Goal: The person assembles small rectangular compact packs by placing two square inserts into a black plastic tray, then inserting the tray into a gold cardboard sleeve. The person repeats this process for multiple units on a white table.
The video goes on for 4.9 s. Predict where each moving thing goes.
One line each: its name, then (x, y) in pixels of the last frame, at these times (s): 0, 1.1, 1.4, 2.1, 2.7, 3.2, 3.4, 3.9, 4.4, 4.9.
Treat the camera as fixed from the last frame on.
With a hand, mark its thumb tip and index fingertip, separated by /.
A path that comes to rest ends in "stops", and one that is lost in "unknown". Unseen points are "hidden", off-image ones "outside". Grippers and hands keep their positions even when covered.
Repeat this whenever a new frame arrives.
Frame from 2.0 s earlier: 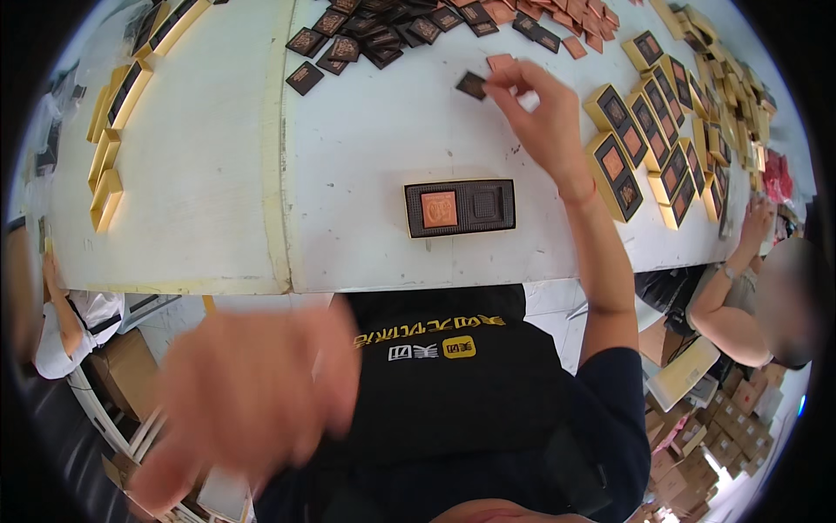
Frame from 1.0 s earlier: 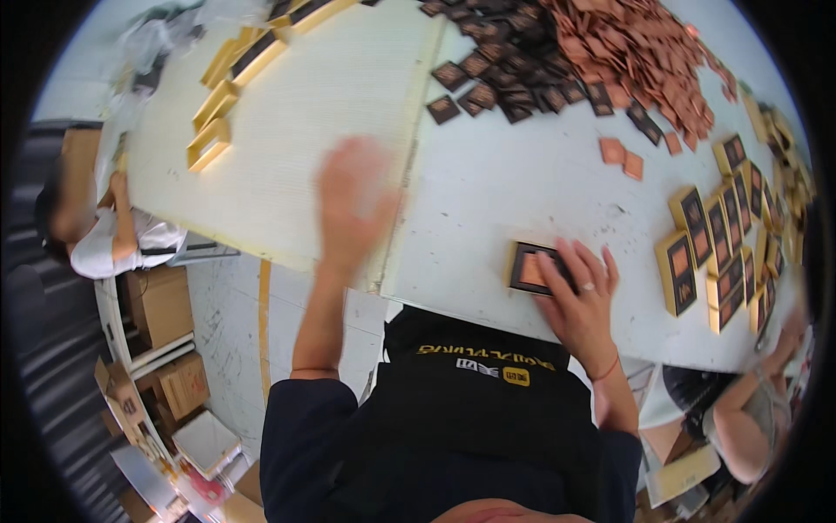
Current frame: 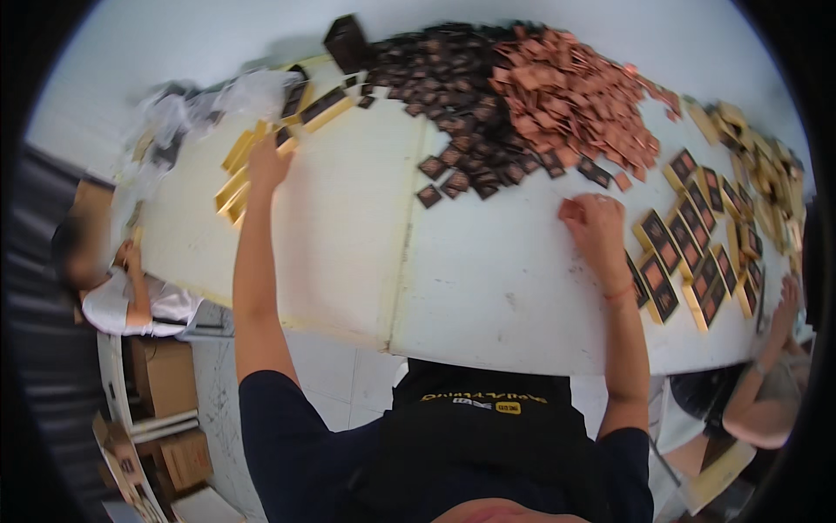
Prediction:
gold box with black tray: (281, 140) (485, 290) (485, 291) (498, 288) (500, 289) (494, 291) (495, 290) (496, 301) stops
copper square insert: (568, 209) (497, 290) (496, 290) (512, 293) stops
dark brown square insert: (428, 196) (428, 196) (428, 196) (445, 193) (474, 283) (471, 295) (474, 292) (475, 304) (466, 297) (476, 297)
left hand: (289, 152)/(275, 136) (478, 316)/(485, 268) (481, 318)/(488, 271) (461, 207)/(445, 183) (486, 294)/(473, 269) (470, 337)/(478, 299) (465, 322)/(470, 277) (446, 315)/(469, 290) (460, 308)/(459, 299) (458, 296)/(471, 286)
right hand: (568, 217)/(575, 206) (510, 324)/(496, 303) (499, 338)/(496, 304) (494, 324)/(497, 270) (495, 324)/(498, 262) (496, 323)/(500, 261) (496, 323)/(499, 262) (495, 329)/(494, 277) stops

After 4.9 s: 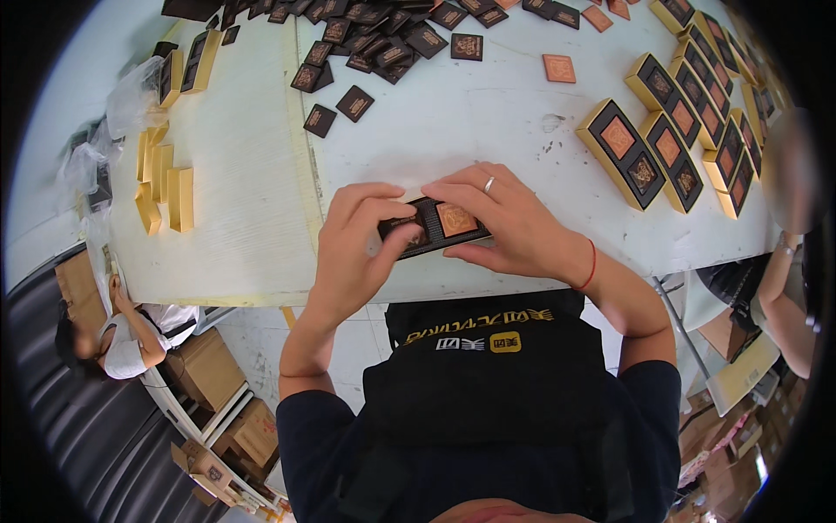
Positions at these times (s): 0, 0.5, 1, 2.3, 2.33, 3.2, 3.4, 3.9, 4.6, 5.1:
gold box with black tray: (435, 225) (437, 223) (646, 201) (696, 74) stops
copper square insert: (456, 218) (467, 219) (664, 211) (718, 85) (718, 85) hidden hidden hidden hidden hidden
dark brown square insert: (406, 230) (547, 206) (637, 195) (695, 63) (695, 63) hidden hidden hidden hidden hidden
gold box with black tray: (200, 60) (200, 60) (200, 60) (284, 171) (302, 179) (429, 226) (423, 232) (442, 218) (432, 225) (418, 230)
copper square insert: (559, 68) (559, 68) (559, 68) (569, 78) (570, 79) (418, 229) (418, 231) (429, 225) stops
dark brown square insert: (466, 47) (466, 47) (466, 47) (466, 47) (466, 47) (466, 47) (466, 47) (470, 44) (475, 192) (478, 206)
left hand: (394, 221)/(406, 205) (422, 274)/(417, 225) (460, 224)/(480, 168) (297, 201)/(278, 170) (314, 215)/(296, 183) (457, 247)/(415, 172) (449, 248)/(421, 198) (433, 249)/(443, 229) stops
right hand: (457, 249)/(428, 192) (464, 253)/(431, 217) (631, 229)/(643, 194) (565, 91)/(570, 70) (565, 91)/(572, 71) (447, 225)/(426, 215) (451, 227)/(429, 205) (480, 42)/(470, 12) (492, 188)/(477, 177) (505, 225)/(475, 208)

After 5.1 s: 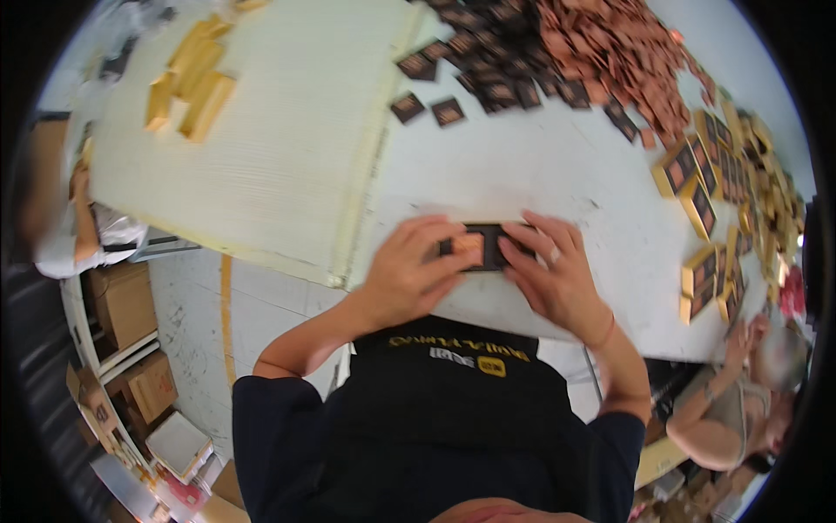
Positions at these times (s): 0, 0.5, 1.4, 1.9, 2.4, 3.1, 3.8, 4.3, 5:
gold box with black tray: (486, 247) (637, 237) (652, 234) stops
copper square insert: (468, 247) (638, 230) (657, 223) stops
dark brown square insert: (511, 247) (570, 251) (665, 258) stops
gold box with black tray: hidden outside (432, 199) (507, 211) (522, 218) (519, 214) (521, 216) (516, 218) (602, 236)
dark brown square insert: (447, 112) (447, 112) (491, 172) (510, 209) (508, 212) (508, 211) (512, 211) (508, 211) (601, 224)
copper square insert: hidden hidden hidden hidden hidden (620, 93) (564, 207) (545, 218) (625, 244)
left hand: (447, 274)/(470, 254) (277, 7)/outside (406, 226)/(408, 170) (487, 236)/(512, 178) (470, 234)/(490, 217) (470, 233)/(495, 214) (469, 234)/(492, 215) (464, 232)/(482, 211) outside
right hand: (518, 271)/(506, 248) (630, 272)/(649, 249) (495, 153)/(485, 158) (515, 217)/(507, 201) (597, 114)/(588, 98) (625, 91)/(612, 84) (563, 219)/(558, 193) (547, 260)/(540, 232) (595, 272)/(626, 250)

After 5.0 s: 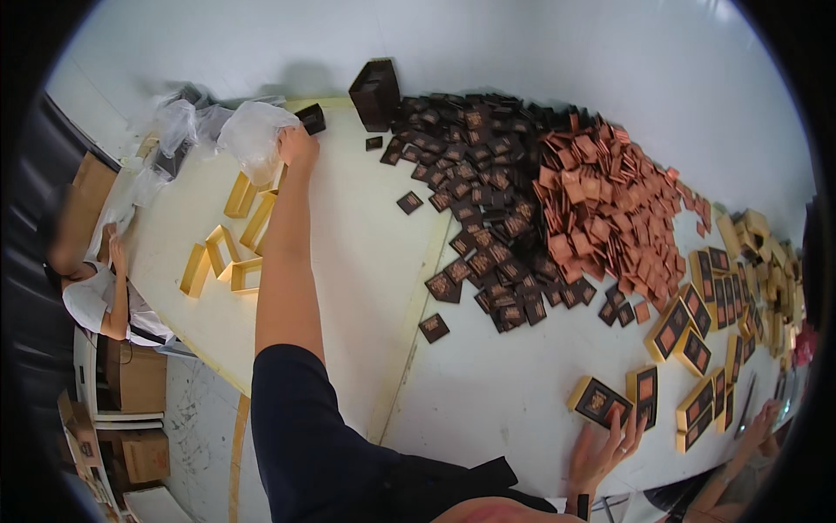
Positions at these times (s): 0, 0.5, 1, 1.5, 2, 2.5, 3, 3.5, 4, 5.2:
gold box with black tray: (600, 401) (628, 411) stops
dark brown square insert: (594, 400) (593, 425) stops
copper square insert: (615, 412) (614, 422) (612, 435) stops
clear plastic bag: (255, 136) (236, 172) (274, 190) (274, 190) (274, 190) (274, 190) hidden hidden hidden hidden
stack of black plastic trays: (310, 120) (380, 238) (495, 412) (510, 418) (534, 395) (569, 386) stops
gold cardboard sleeve: hidden (268, 184) (268, 184) (280, 164) (439, 339) (459, 359) (472, 357) (454, 347) (428, 369) (451, 386)
gold cardboard sleeve: (242, 195) (242, 195) (242, 195) (245, 185) (382, 302) (409, 320) (403, 316) stops
gold cardboard sleeve: (248, 275) (248, 275) (248, 275) (248, 275) (337, 406) (361, 423) stops
gold cardboard sleeve: (260, 224) (260, 224) (260, 224) (260, 224) (386, 409) (404, 423) stops
black plastic tray: hidden hidden hidden hidden hidden (611, 404) (486, 395) (478, 363) (464, 365) (466, 376)
left hand: (310, 135)/(302, 126) (383, 246)/(378, 245) (282, 214)/(273, 207) (289, 168)/(277, 158) (409, 358)/(416, 330) (431, 389)/(439, 352) (474, 420)/(484, 367) (436, 385)/(432, 341) (437, 383)/(442, 347) (430, 389)/(448, 352)
right hand: (592, 433)/(619, 412) (575, 425)/(610, 402) (512, 404)/(535, 367) (522, 416)/(555, 378) (543, 410)/(549, 406) (571, 410)/(592, 387) (487, 429)/(519, 383) (485, 382)/(484, 350) (480, 383)/(471, 338) (470, 391)/(470, 350)

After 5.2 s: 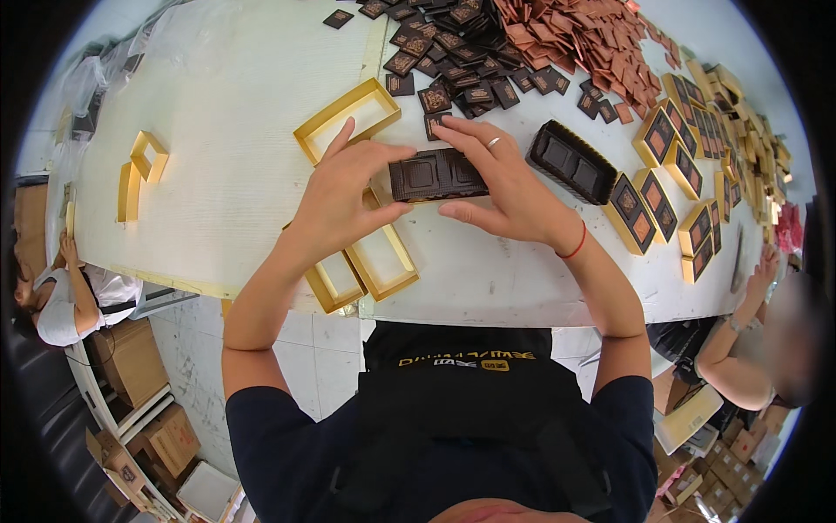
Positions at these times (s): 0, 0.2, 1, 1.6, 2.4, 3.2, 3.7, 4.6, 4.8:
gold cardboard sleeve: (346, 120) (346, 120) (346, 120) (354, 126) (366, 127) (372, 136) (379, 144) (274, 90) (274, 90)
black plastic tray: hidden hidden (583, 162) (458, 108) (413, 106) (376, 128) (380, 140) (270, 86) (270, 86)
left hand: (401, 206)/(411, 150) (399, 209)/(411, 160) (370, 181)/(375, 147) (346, 162)/(332, 94) (360, 166)/(344, 85) (363, 167)/(358, 114) (357, 174)/(359, 116) (300, 236)/(257, 154) (339, 322)/(309, 238)
right hand: (449, 195)/(438, 137) (440, 207)/(425, 140) (572, 199)/(581, 195) (450, 55)/(444, 58) (390, 76)/(390, 69) (378, 97)/(373, 88) (402, 121)/(386, 111) (555, 210)/(554, 169) (589, 225)/(587, 206)

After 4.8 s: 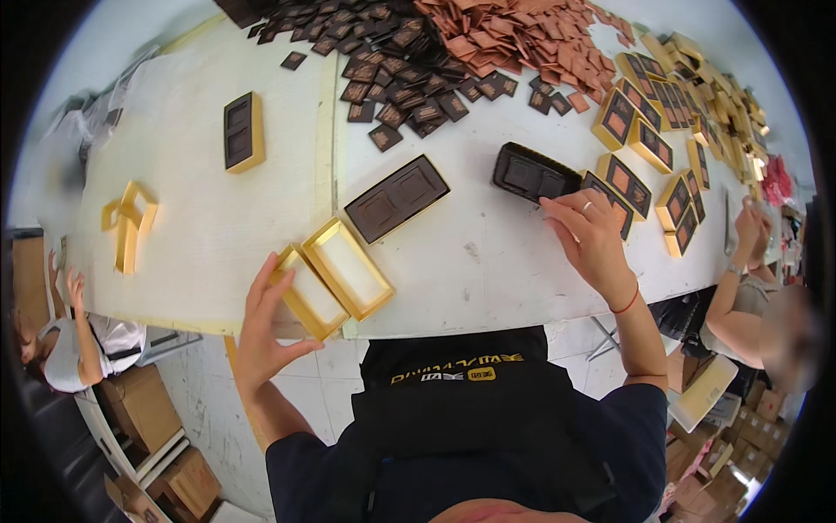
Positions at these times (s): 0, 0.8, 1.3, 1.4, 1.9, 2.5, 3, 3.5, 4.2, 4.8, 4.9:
gold cardboard sleeve: (307, 293) (317, 308) (340, 300) (336, 302) (335, 308) (243, 222) (212, 201) stops
gold cardboard sleeve: (347, 268) (347, 268) (347, 268) (347, 268) (347, 268) (347, 268) (347, 268) (424, 281) (424, 296) (435, 288) (432, 288)
black plastic tray: hidden (375, 331) (342, 304) (331, 309) (329, 308) (239, 220) (206, 199) stops
black plastic tray: hidden hidden hidden hidden hidden hidden (545, 172) (485, 286) (435, 293) stops
left hand: (327, 345)/(289, 268) (336, 329)/(284, 285) (370, 306)/(308, 278) (371, 307)/(312, 278) (367, 309)/(313, 287) (285, 264)/(251, 227) (388, 264)/(390, 202) (415, 320)/(399, 278) (430, 317)/(432, 264) (421, 316)/(434, 270) (420, 317)/(431, 271)
right hand: (558, 220)/(551, 202) (431, 278)/(421, 275) (345, 250)/(328, 244) (326, 266)/(302, 259) (369, 306)/(333, 271) (524, 208)/(520, 182) (544, 198)/(553, 200) (496, 246)/(485, 247) (423, 246)/(415, 243) (468, 302)/(460, 268) (467, 301)/(457, 270)

